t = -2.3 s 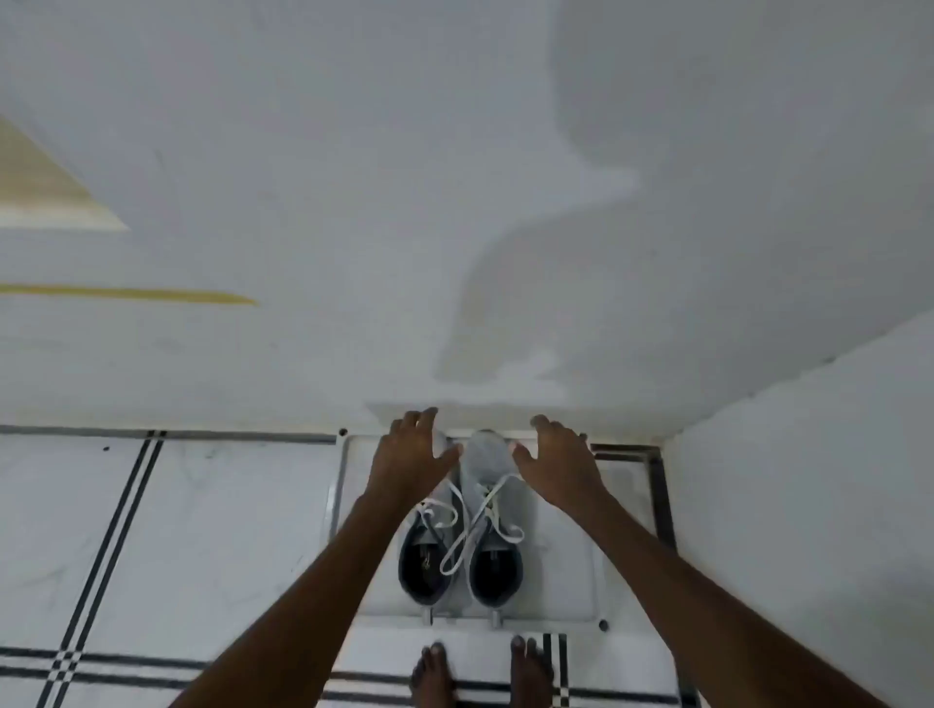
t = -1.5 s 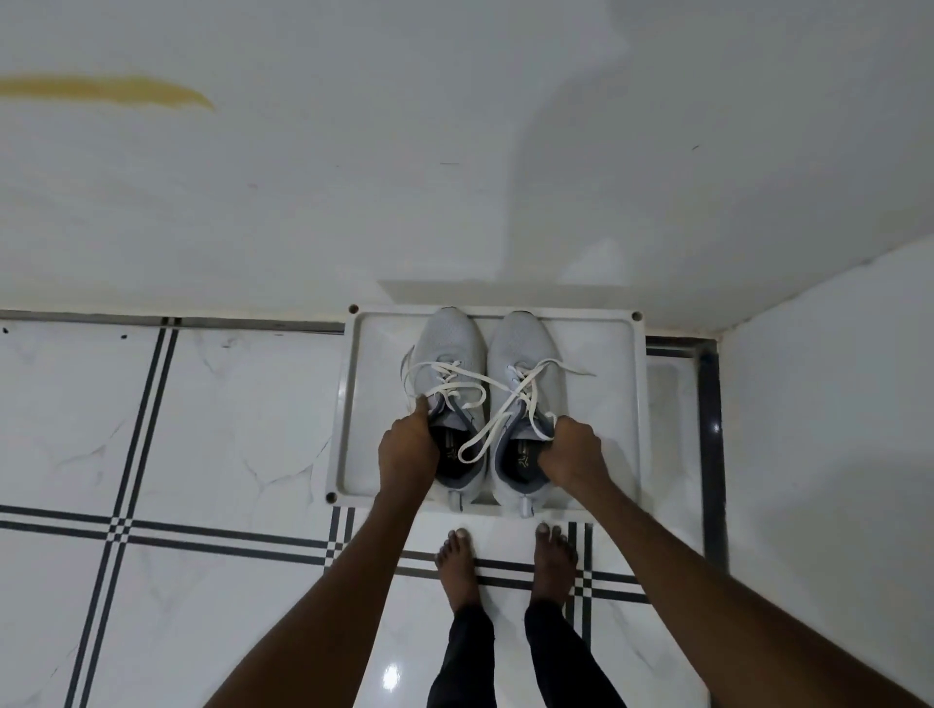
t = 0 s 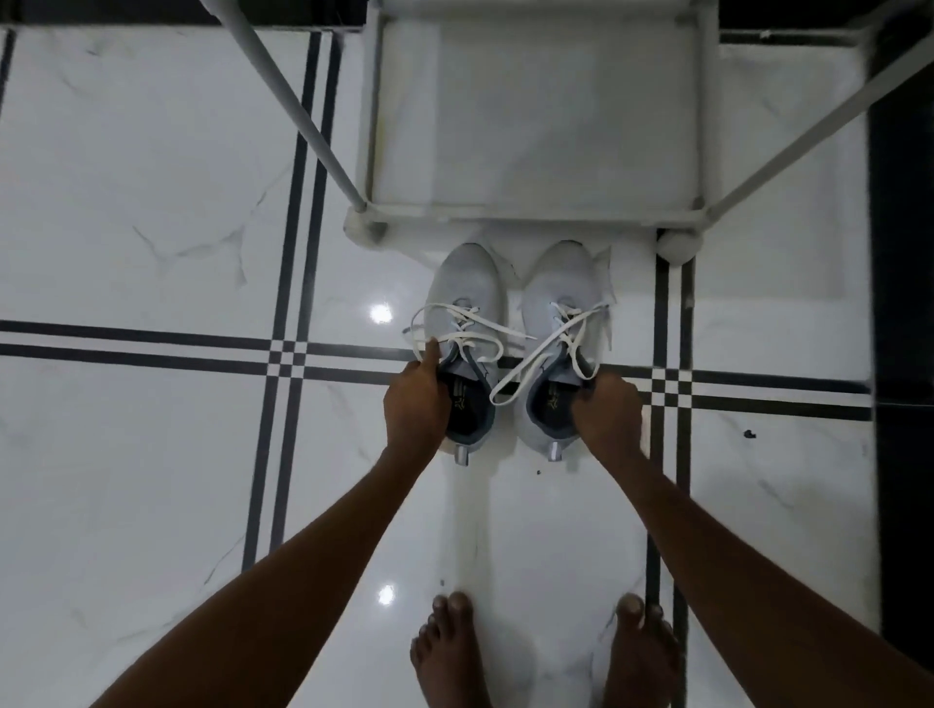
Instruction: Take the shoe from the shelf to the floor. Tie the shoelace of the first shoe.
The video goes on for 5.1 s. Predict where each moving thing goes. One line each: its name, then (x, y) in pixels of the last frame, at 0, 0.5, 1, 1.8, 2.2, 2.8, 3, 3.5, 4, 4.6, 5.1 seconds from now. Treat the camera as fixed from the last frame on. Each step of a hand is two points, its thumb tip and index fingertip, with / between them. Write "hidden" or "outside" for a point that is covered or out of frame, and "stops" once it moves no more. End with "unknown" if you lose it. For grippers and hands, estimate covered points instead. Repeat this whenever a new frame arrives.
grey sneaker with white laces: (466, 347) (421, 336) (393, 340) (393, 344) (391, 338) (396, 341) (387, 347) (392, 350) (392, 353) (382, 363) (375, 367)
grey sneaker with white laces: (560, 346) (523, 357) stops
left hand: (433, 376)/(431, 337) (399, 362)/(388, 321) (377, 352)/(366, 353) (374, 348)/(374, 346) (375, 350)/(375, 351) (402, 343)/(386, 354) (380, 341)/(361, 350) (380, 362)/(383, 349) (322, 349)/(295, 355) (365, 297)/(351, 283) (414, 313)/(414, 316)
right hand: (590, 397)/(590, 397) (476, 351)/(475, 328) (441, 337)/(445, 333) (441, 320)/(474, 325) (404, 277)/(422, 307) (415, 254)/(448, 266) (460, 289)/(482, 298) (430, 356)/(423, 356) (452, 329)/(456, 324) (416, 287)/(413, 292) (386, 265)/(381, 266)

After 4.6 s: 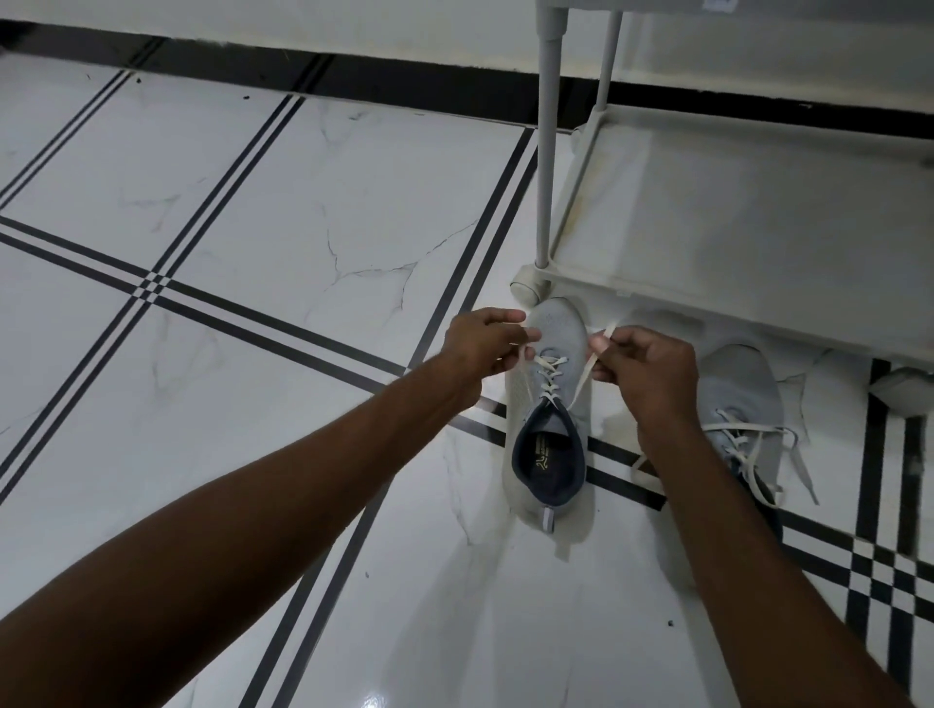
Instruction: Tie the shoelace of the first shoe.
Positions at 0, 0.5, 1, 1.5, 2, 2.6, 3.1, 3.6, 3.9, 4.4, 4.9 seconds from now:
grey sneaker with white laces: (550, 407) (548, 407) (547, 406) (549, 406) (551, 401) (550, 403) (475, 405) (543, 392) (546, 397) (548, 402) (556, 414)
left hand: (535, 338)/(521, 322) (591, 367)/(586, 372) (538, 340)/(550, 338) (546, 350)/(543, 351) (523, 391)/(515, 365) (523, 413)/(526, 403) (427, 410)/(432, 413) (516, 402)/(516, 403) (511, 403)/(517, 402) (486, 420)/(485, 424) (506, 378)/(513, 381)
right hand: (596, 342)/(594, 345) (577, 308)/(570, 308) (567, 367)/(556, 368) (604, 352)/(595, 345) (613, 388)/(637, 399) (588, 410)/(585, 410) (588, 425)/(576, 422) (581, 401)/(573, 369) (574, 403)/(563, 399) (591, 409)/(597, 424) (568, 390)/(573, 417)

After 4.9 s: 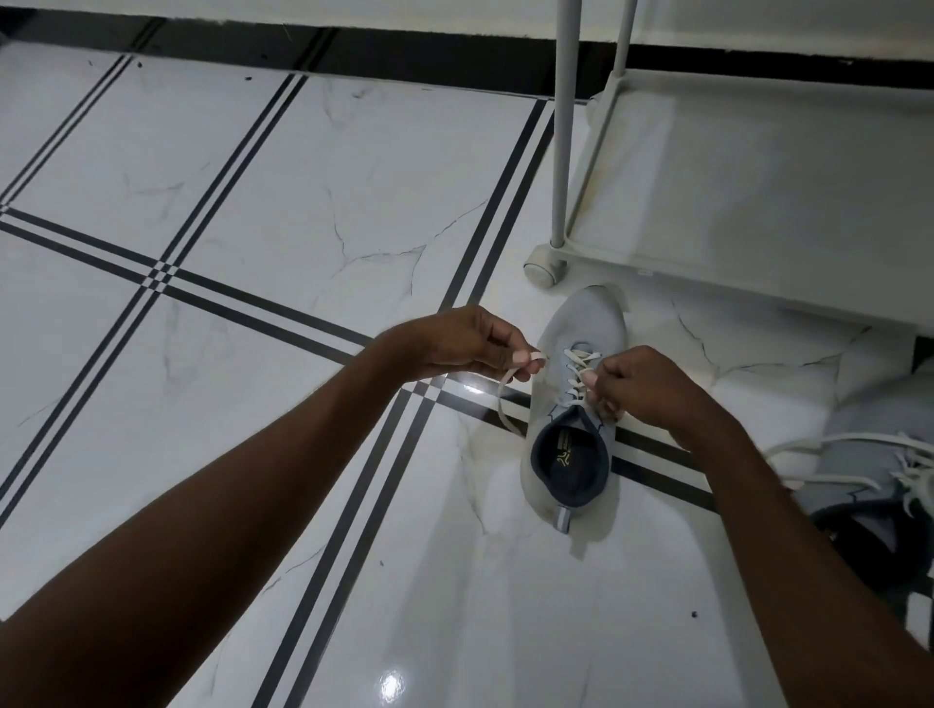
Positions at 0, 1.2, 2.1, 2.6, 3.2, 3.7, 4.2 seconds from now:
left hand: (521, 365)/(528, 368) (575, 354)/(593, 346) (590, 341)/(593, 363) (599, 359)/(594, 357) (560, 400)/(548, 394) (560, 416)/(545, 400) (529, 403)/(534, 412)
right hand: (587, 377)/(593, 404) (629, 329)/(599, 338) (606, 372)/(605, 362) (613, 378)/(586, 368) (640, 380)/(641, 385) (634, 363)/(638, 390) (648, 359)/(642, 357)

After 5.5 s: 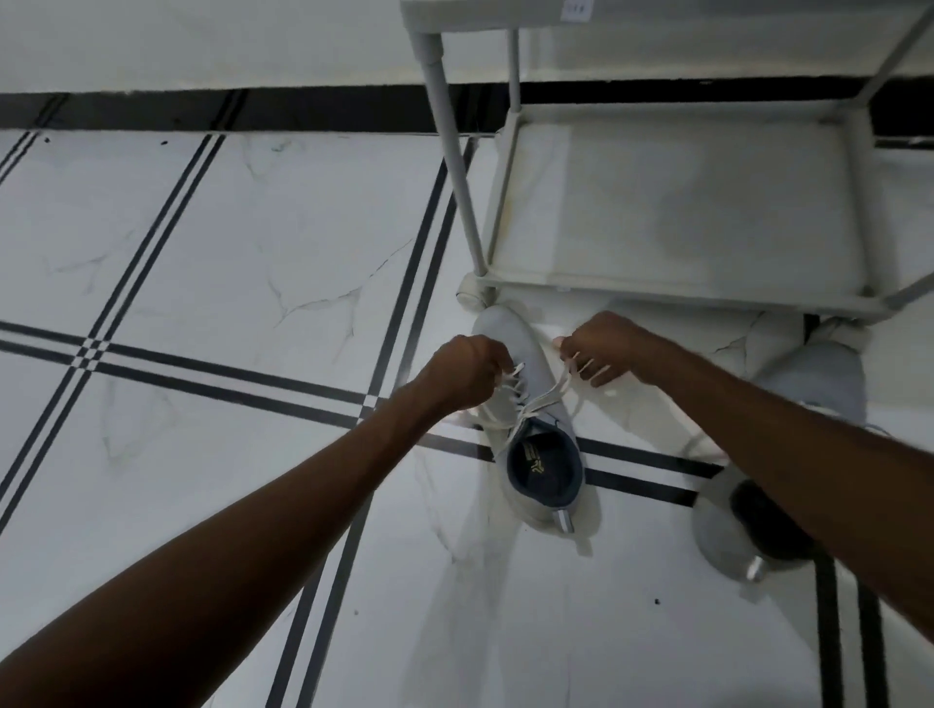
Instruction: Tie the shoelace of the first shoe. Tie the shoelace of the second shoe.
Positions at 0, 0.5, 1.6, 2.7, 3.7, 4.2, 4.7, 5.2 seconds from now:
grey sneaker with white laces: (527, 412) (552, 414) stops
grey sneaker with white laces: (788, 453) (801, 456) (680, 420) (676, 423) (688, 424) (687, 425) (676, 422) (676, 423)
left hand: (486, 374)/(505, 370) (762, 436)/(747, 416) (657, 415)/(652, 413) (652, 398)/(631, 413) (681, 355)/(689, 355) (712, 367)/(700, 371) (645, 401)/(629, 353) (614, 429)/(635, 423)
right hand: (553, 343)/(564, 363) (826, 424)/(835, 427) (776, 423)/(769, 423) (721, 407)/(710, 428) (708, 392)/(694, 378) (740, 345)/(724, 343) (742, 414)/(759, 398) (728, 442)/(720, 443)

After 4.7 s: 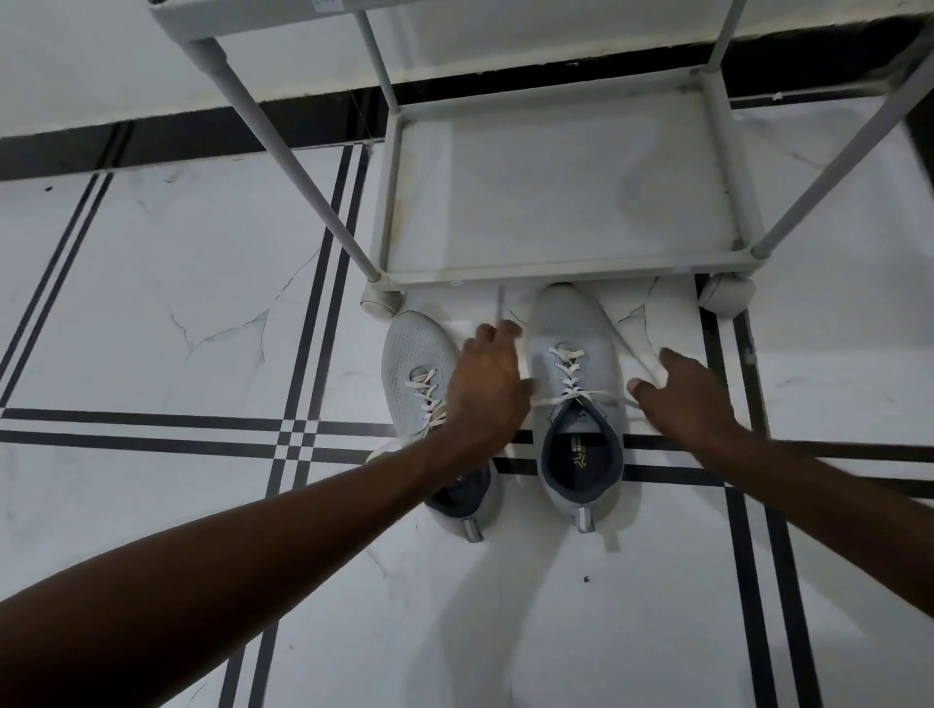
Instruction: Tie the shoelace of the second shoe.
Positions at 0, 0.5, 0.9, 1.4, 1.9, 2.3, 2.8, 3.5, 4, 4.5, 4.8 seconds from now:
left hand: (537, 384)/(517, 338) (516, 416)/(536, 406) (526, 417)/(519, 415) (554, 368)/(568, 366) (563, 356)/(580, 345) (566, 368)/(571, 369) (566, 362)/(574, 371) (572, 369)/(566, 366) (532, 420)/(525, 414) (542, 416)/(534, 405) (513, 418)/(517, 424)
right hand: (632, 381)/(651, 363) (625, 410)/(614, 413) (638, 411)/(628, 412) (613, 382)/(599, 385) (591, 361)/(577, 357) (579, 367)/(567, 350) (585, 379)/(586, 367) (588, 380)/(579, 378) (605, 377)/(605, 364) (597, 365)/(598, 368) (613, 372)/(602, 353)

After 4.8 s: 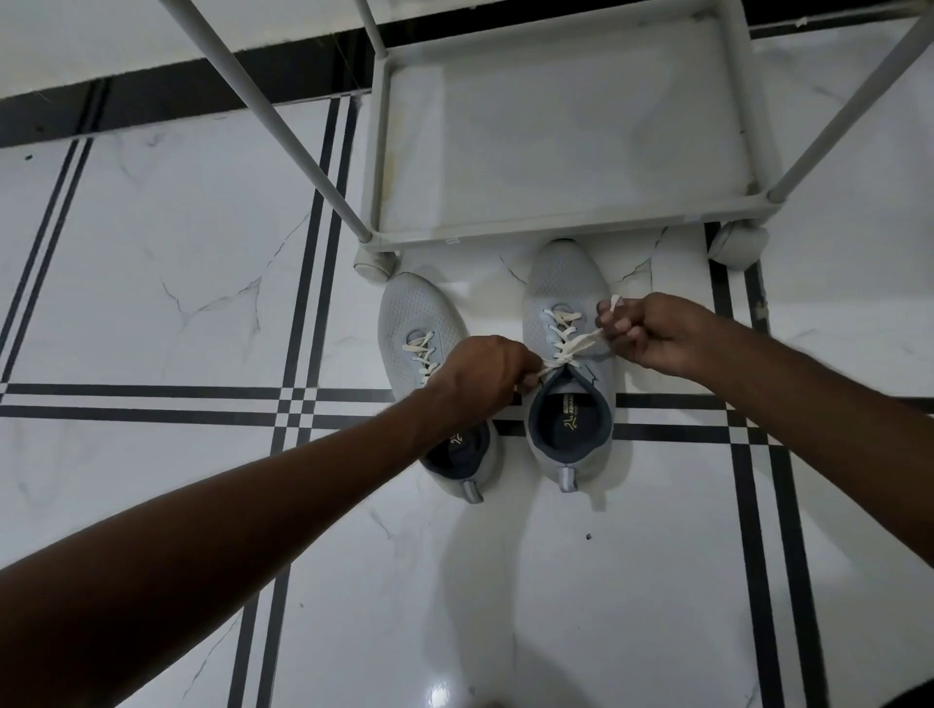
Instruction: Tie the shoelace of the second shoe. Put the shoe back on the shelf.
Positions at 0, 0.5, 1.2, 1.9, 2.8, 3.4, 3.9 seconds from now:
grey sneaker with white laces: (430, 377) (430, 377) (430, 379) (362, 311) hidden hidden hidden
grey sneaker with white laces: (569, 359) (571, 358) (567, 361) (568, 330) hidden outside outside
left hand: (512, 379)/(516, 385) (520, 386)/(520, 394) (444, 448)/(413, 403) (385, 434)/(376, 331) unknown
right hand: (616, 329)/(605, 310) (620, 328)/(612, 313) (562, 404)/(598, 356) (612, 408)/(617, 334) unknown

